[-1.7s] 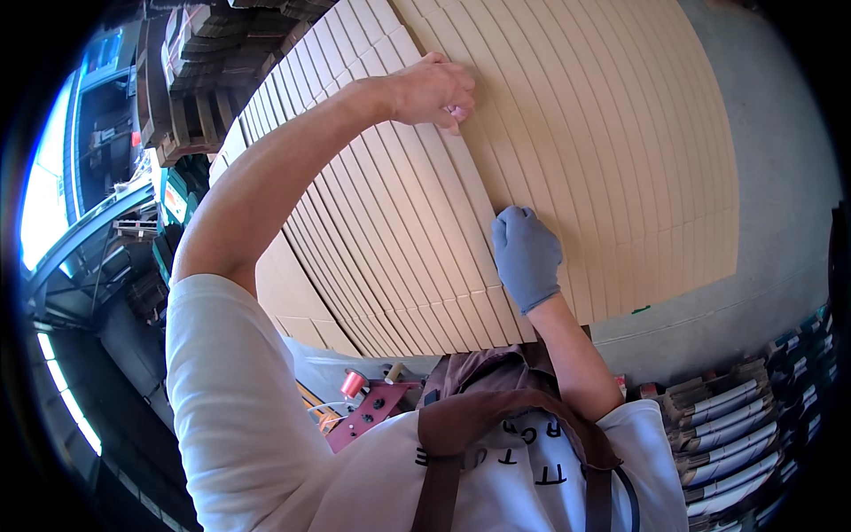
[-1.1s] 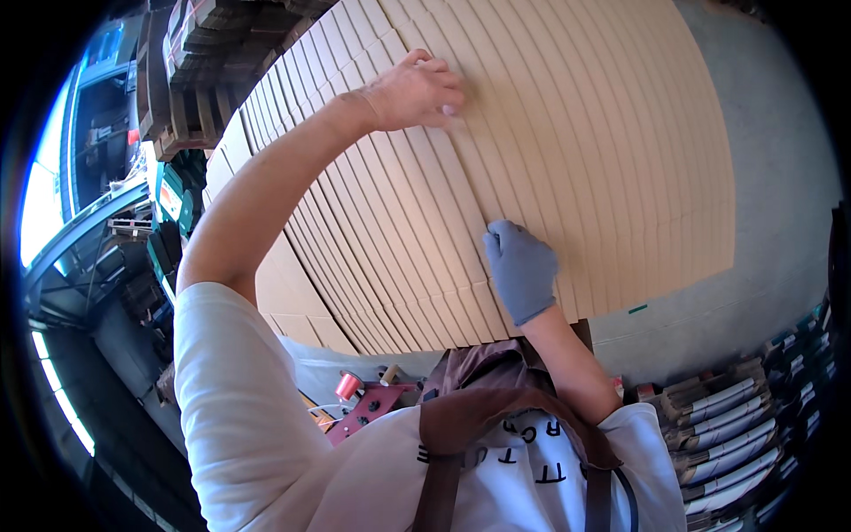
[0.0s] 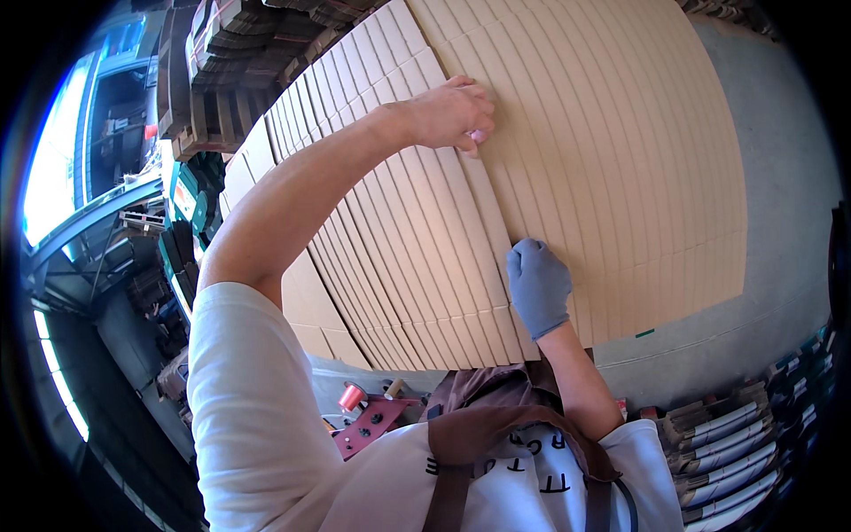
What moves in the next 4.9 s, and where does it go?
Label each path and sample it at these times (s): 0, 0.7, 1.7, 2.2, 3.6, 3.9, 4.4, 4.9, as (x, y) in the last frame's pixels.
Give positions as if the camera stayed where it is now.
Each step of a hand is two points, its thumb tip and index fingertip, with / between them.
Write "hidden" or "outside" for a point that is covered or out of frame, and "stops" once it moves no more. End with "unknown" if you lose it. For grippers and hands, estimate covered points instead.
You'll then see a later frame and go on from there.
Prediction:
fanned stack of flat cardboard box blanks: (463, 199) (458, 215) (453, 211) (450, 209) (443, 218) (441, 215) (423, 220) (424, 219)
left hand: (470, 153)/(466, 139) (462, 143)/(459, 126) (454, 150)/(451, 136) (457, 146)/(454, 130) (440, 146)/(442, 132) (443, 147)/(445, 129) (422, 155)/(425, 139) (420, 152)/(423, 136)
right hand: (512, 250)/(520, 255) (512, 247)/(524, 255) (498, 248)/(505, 255) (497, 245)/(508, 252) (494, 268)/(500, 274) (493, 266)/(501, 271) (470, 280)/(482, 283) (473, 273)/(480, 279)

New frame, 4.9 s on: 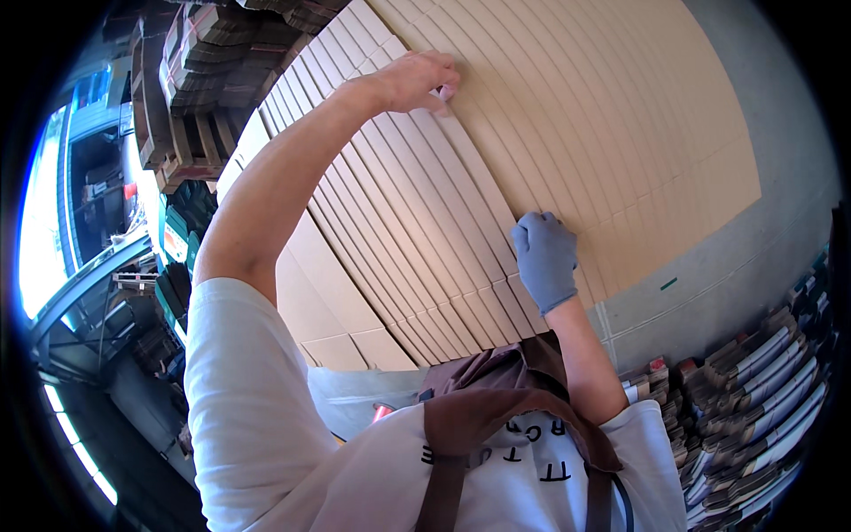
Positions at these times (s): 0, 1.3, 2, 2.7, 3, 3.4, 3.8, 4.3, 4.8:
fanned stack of flat cardboard box blanks: (455, 176) (461, 173) (463, 176) (444, 187) (445, 184) (450, 180) (449, 181) (449, 187) (438, 190)
left hand: (438, 109)/(439, 92) (449, 105)/(451, 89) (441, 105)/(438, 88) (424, 117)/(424, 101) (426, 115)/(427, 99) (429, 110)/(426, 98) (431, 112)/(431, 97) (431, 113)/(430, 86) (430, 112)/(425, 94)
right hand: (517, 225)/(525, 231) (531, 217)/(536, 222) (523, 215)/(534, 220) (504, 236)/(512, 240) (507, 234)/(514, 237) (511, 231)/(519, 235) (514, 231)/(520, 234) (517, 230)/(522, 233) (500, 248)/(513, 243)

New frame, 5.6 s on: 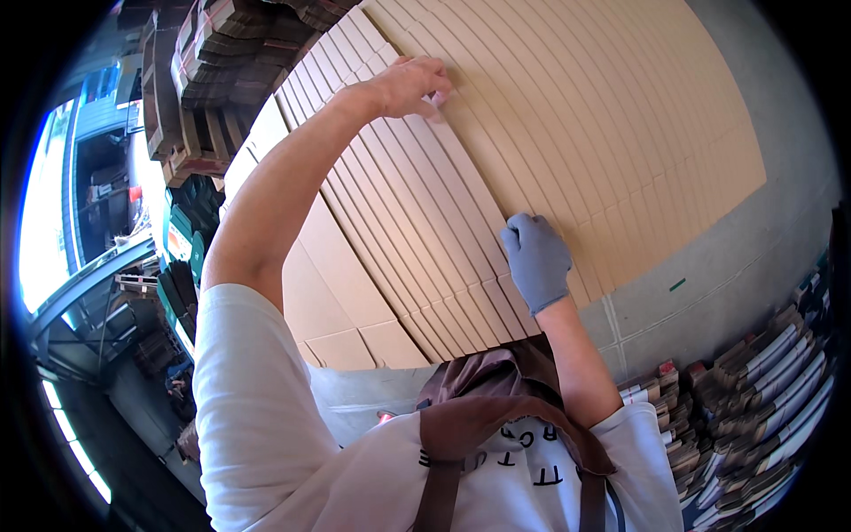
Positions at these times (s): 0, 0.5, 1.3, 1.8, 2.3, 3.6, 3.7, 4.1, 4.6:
fanned stack of flat cardboard box blanks: (449, 180) (453, 175) (450, 178) (440, 194) (444, 192) stops
left hand: (430, 117)/(432, 101) (437, 113)/(434, 98) (438, 117)/(436, 99) (417, 132)/(425, 112) (421, 135)/(428, 117) (432, 130)/(436, 112) stops
right hand: (507, 228)/(516, 231) (514, 224)/(520, 226) (517, 221)/(525, 223) (491, 245)/(504, 243) (497, 238)/(503, 242) (507, 235)/(513, 239) (509, 234)/(515, 239) (511, 236)/(517, 241) (516, 237)/(524, 239)

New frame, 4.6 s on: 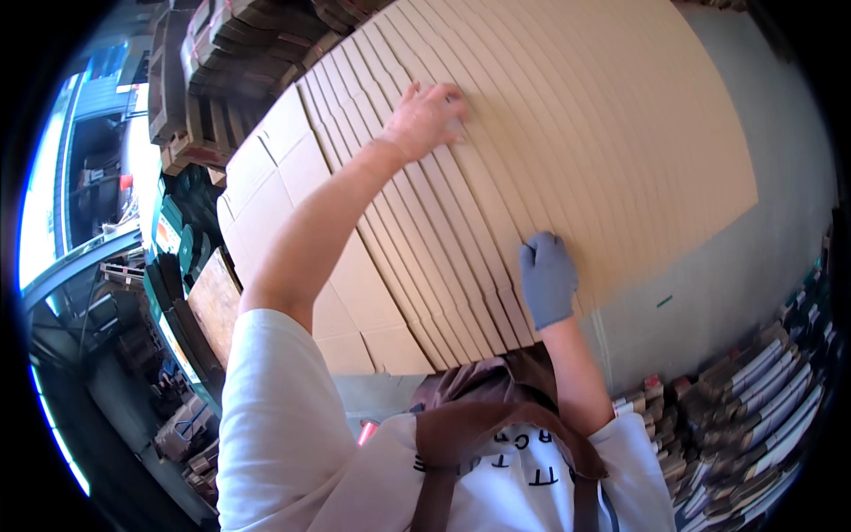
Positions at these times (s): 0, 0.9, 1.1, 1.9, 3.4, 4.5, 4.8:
fanned stack of flat cardboard box blanks: (465, 197) (448, 173) (447, 172) (447, 171) (458, 232) (452, 223) (455, 222)
left hand: (454, 138)/(460, 118) (419, 88)/(429, 77) (420, 88)/(424, 79) (426, 85)/(424, 75) (462, 164)/(465, 131) (452, 179)/(455, 153) (455, 175)/(453, 157)
right hand: (528, 247)/(536, 249) (501, 249)/(512, 248) (500, 248)/(512, 249) (501, 249)/(513, 250) (504, 266)/(513, 264) stops

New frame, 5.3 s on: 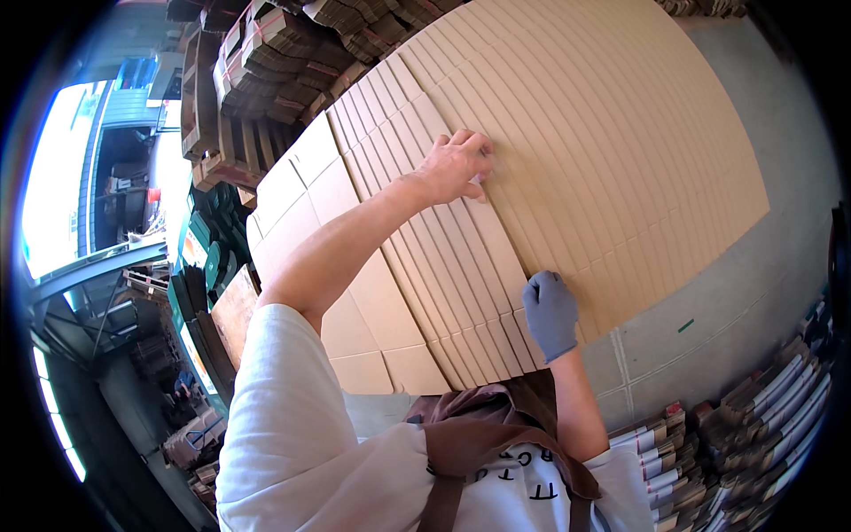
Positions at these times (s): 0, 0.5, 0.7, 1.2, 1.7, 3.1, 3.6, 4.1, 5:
fanned stack of flat cardboard box blanks: (479, 242) (482, 241) (483, 243) (464, 247) (460, 248) (462, 257) (456, 232) (452, 226) (455, 225)
left hand: (478, 199)/(475, 181) (478, 197)/(477, 179) (479, 196)/(478, 178) (480, 198)/(474, 177) (459, 206)/(458, 188) (468, 207)/(468, 173) (465, 184)/(458, 159) stops
right hand: (530, 286)/(536, 288) (531, 282)/(537, 286) (537, 282)/(544, 286) (502, 296)/(514, 295) (507, 287)/(513, 289) (514, 284)/(526, 282) (484, 180)/(484, 156) (480, 177)/(478, 151) (480, 178)/(478, 150)

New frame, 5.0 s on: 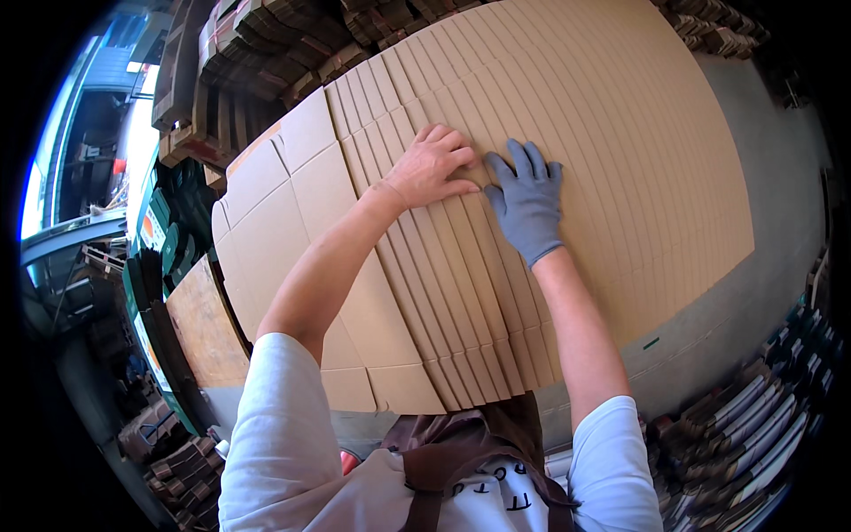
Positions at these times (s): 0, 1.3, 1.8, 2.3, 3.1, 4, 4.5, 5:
fanned stack of flat cardboard box blanks: (459, 237) (447, 282) (467, 272) (478, 274) (477, 271) (440, 269) stops
left hand: (475, 190)/(468, 165) (449, 238)/(453, 213) (462, 220)/(475, 201) (471, 206)/(485, 192) (470, 205)/(484, 190) (441, 217)/(445, 200) (443, 213)/(440, 201) (444, 210)/(444, 197)
right hand: (492, 187)/(495, 157) (494, 305)/(502, 304) (526, 305)/(531, 308) (523, 332)/(527, 333) (522, 328)/(524, 332) (490, 323)/(495, 328) stops

